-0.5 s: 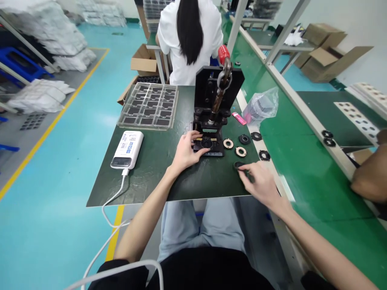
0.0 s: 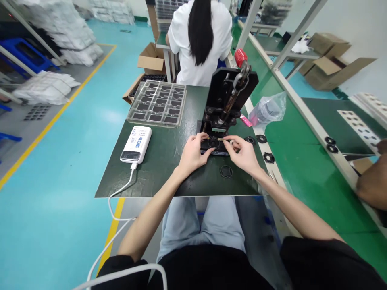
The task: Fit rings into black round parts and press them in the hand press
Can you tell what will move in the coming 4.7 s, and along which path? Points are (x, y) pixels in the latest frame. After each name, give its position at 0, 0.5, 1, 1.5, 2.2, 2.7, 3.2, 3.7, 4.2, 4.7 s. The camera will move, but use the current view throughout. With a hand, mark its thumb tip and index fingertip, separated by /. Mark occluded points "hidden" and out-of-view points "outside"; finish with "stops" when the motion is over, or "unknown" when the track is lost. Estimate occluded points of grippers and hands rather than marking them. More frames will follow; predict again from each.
hand press lever with red grip: (241, 57) (241, 57) (241, 57) (241, 57) (241, 57) (241, 57) (241, 57) (245, 55) (236, 113) (241, 55)
left hand: (212, 149)/(209, 136) (212, 146)/(208, 138) (212, 148)/(207, 137) (208, 169)/(208, 167) (216, 170)/(213, 175) (222, 178)/(216, 183) (217, 174)/(216, 175) (206, 159)/(207, 143) stops
right hand: (224, 142)/(222, 141) (212, 136)/(212, 138) (232, 145)/(231, 150) (209, 169)/(205, 167) (213, 173)/(203, 168) (227, 164)/(210, 164) (235, 160)/(221, 160) (230, 33)/(233, 61) (224, 121)/(223, 113) (258, 59)/(248, 85)

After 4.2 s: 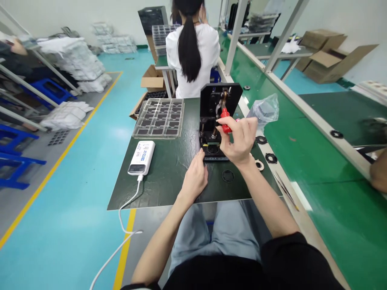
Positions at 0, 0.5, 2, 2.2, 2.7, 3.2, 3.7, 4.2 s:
black round part: (212, 149) (212, 149) (354, 138) (367, 145) hidden hidden hidden hidden
black round part: (227, 176) (227, 176) (227, 176) (227, 176) (220, 176) (218, 175) (216, 182) (213, 149)
hand press lever with red grip: (226, 121) (223, 72) stops
left hand: (205, 167)/(206, 150) (204, 168)/(206, 152) (207, 164)/(212, 150) (222, 173)/(224, 162) (223, 182)/(223, 169) (210, 182)/(213, 171) (220, 187)/(216, 172) (217, 153)/(209, 142)
right hand: (215, 129)/(215, 122) (237, 73)/(235, 94) (346, 139)/(357, 139) (363, 147)/(355, 147) (267, 117)/(257, 123) (226, 179)/(222, 172) (236, 177)/(229, 176) (247, 173)/(235, 172)

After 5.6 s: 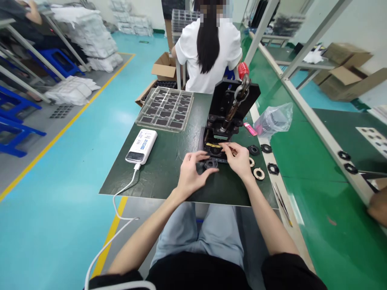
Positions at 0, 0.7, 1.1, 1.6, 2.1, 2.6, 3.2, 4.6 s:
black round part: (210, 164) (209, 173) (209, 164) (217, 183) (213, 184) (212, 184) (217, 182) (216, 183)
left hand: (216, 168)/(208, 154) (215, 179)/(208, 165) (215, 170)/(208, 155) (220, 192)/(217, 171) (218, 190)/(214, 172) (216, 189)/(212, 175) stops
right hand: (222, 143)/(218, 147) (217, 143)/(212, 145) (226, 144)/(220, 149) (227, 176)/(226, 181) (218, 175)/(218, 181) (216, 175)/(219, 185) (237, 174)/(241, 164) (223, 177)/(217, 178)

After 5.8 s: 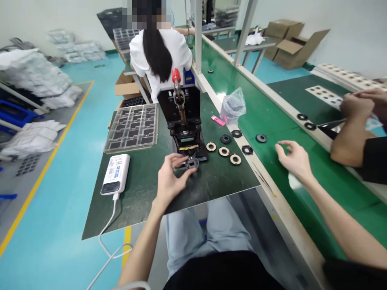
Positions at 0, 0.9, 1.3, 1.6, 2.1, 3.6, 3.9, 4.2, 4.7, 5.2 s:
black round part: (192, 163) (188, 151) (190, 151) (189, 152) (188, 151) (188, 150) (188, 151) (186, 154) stops
black round part: (261, 138) (237, 176) (219, 175) stops
hand press lever with red grip: (176, 76) (176, 76) (176, 76) (176, 76) (176, 76) (176, 76) (176, 76) (176, 76) (178, 77) (189, 128)
left hand: (193, 169)/(181, 158) (191, 155)/(184, 147) (194, 154)/(188, 147) (192, 154)/(188, 146) (193, 154)/(186, 146) (192, 155)/(187, 146) (191, 154)/(187, 146) (218, 180)/(223, 171) (170, 176)/(179, 178) (167, 178)/(176, 181)
right hand: (275, 147)/(276, 146) (239, 179)/(242, 179) (219, 181)/(219, 179) (247, 140)/(235, 141) (237, 95)/(228, 102) (247, 96)/(245, 103) (277, 64)/(273, 76) (214, 162)/(209, 166) (164, 72)/(170, 81) (178, 135)/(181, 138)

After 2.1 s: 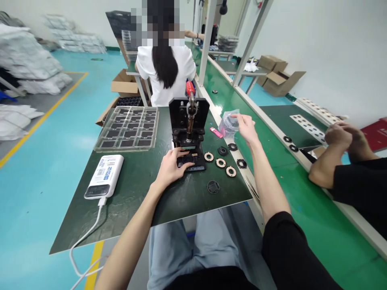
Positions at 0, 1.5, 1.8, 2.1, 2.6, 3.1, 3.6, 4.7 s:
black round part: (188, 159) (188, 158) (189, 158) (187, 161) (187, 161) (187, 161) (187, 161) (299, 153)
hand press lever with red grip: (190, 87) (190, 87) (190, 87) (190, 87) (192, 89) (197, 137) (190, 88) (190, 88)
short thin white strip: hidden hidden hidden hidden (169, 207) (167, 208) (168, 208) (164, 174)
left hand: (192, 162)/(186, 154) (191, 163)/(187, 154) (191, 162)/(188, 153) (221, 191)/(226, 183) (171, 183)/(178, 186) (168, 184)/(174, 188) (167, 185)/(173, 189) (174, 183)/(175, 186)
right hand: (238, 113)/(229, 118) (248, 115)/(245, 121) (280, 95)/(274, 104) (224, 174)/(219, 177) (182, 84)/(184, 92) (188, 144)/(189, 146) (187, 147)/(192, 141) (291, 154)/(294, 151)

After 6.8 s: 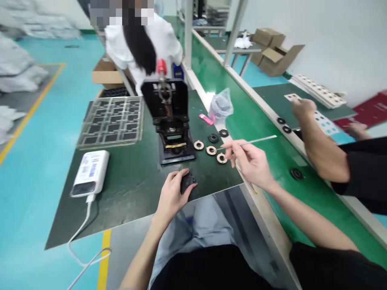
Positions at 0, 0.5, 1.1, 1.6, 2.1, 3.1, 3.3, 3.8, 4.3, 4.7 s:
black round part: (189, 180) (176, 184) (178, 185) (176, 185) (175, 183) (174, 183) (175, 183) (175, 186) (179, 184) (179, 183)
long thin white strip: (249, 142) (192, 139) (188, 139) (210, 156) (198, 165) (186, 169) (186, 172) (178, 170) (197, 167) (198, 166)
left hand: (194, 184)/(190, 171) (179, 189)/(173, 173) (179, 189)/(173, 173) (179, 190)/(173, 175) (175, 189)/(167, 173) (174, 188)/(170, 176) stops
right hand: (231, 146)/(221, 151) (183, 141)/(181, 145) (178, 144)/(177, 150) (193, 161)/(192, 164) (183, 172)/(180, 174) (177, 175)/(172, 180) (176, 176)/(171, 181) (172, 177)/(174, 185) (207, 166)/(196, 159) (199, 167)/(198, 159)

